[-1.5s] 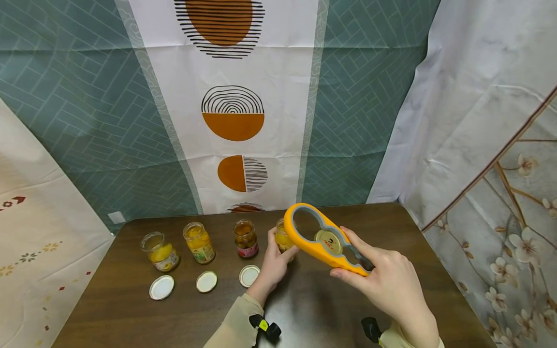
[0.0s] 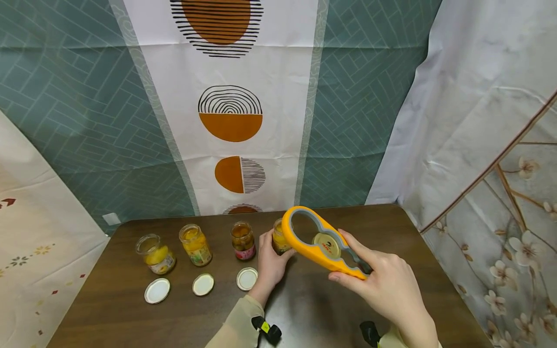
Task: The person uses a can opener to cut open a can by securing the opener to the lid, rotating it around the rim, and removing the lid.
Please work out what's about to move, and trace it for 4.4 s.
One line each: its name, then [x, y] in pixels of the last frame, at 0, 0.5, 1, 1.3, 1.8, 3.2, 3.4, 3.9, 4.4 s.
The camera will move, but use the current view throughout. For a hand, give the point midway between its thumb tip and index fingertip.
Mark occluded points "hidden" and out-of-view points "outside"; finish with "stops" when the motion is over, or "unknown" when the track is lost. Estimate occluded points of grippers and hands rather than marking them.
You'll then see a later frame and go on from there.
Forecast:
yellow and gray jar opener: [326, 243] [325, 244] [326, 244] [327, 243] [326, 243] [314, 258] [312, 258] [336, 238] [337, 235]
small gold jar lid with white underside: [326, 246] [327, 247] [327, 246] [328, 246] [326, 246] [315, 261] [315, 263] [293, 268] [293, 273]
left hand: [285, 239] [284, 239] [283, 237] [280, 231] [275, 229] [310, 252] [311, 256] [302, 267] [295, 273]
right hand: [334, 259] [333, 259] [334, 258] [335, 258] [333, 258] [323, 271] [326, 269] [343, 253] [344, 251]

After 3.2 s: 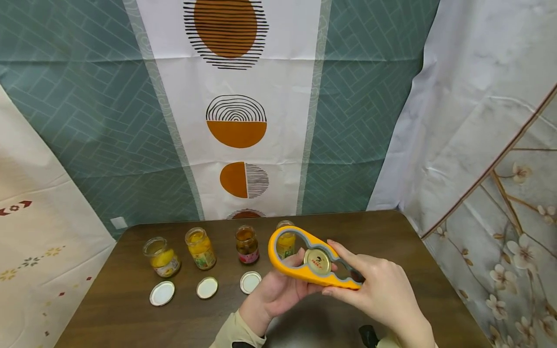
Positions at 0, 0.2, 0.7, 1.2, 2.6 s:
yellow and gray jar opener: [316, 258] [315, 257] [337, 239] [339, 236] hidden
small gold jar lid with white underside: [318, 261] [317, 263] [296, 270] [296, 276] hidden
left hand: [313, 252] [314, 256] [305, 268] [298, 276] unknown
right hand: [325, 270] [328, 269] [345, 253] [346, 251] unknown

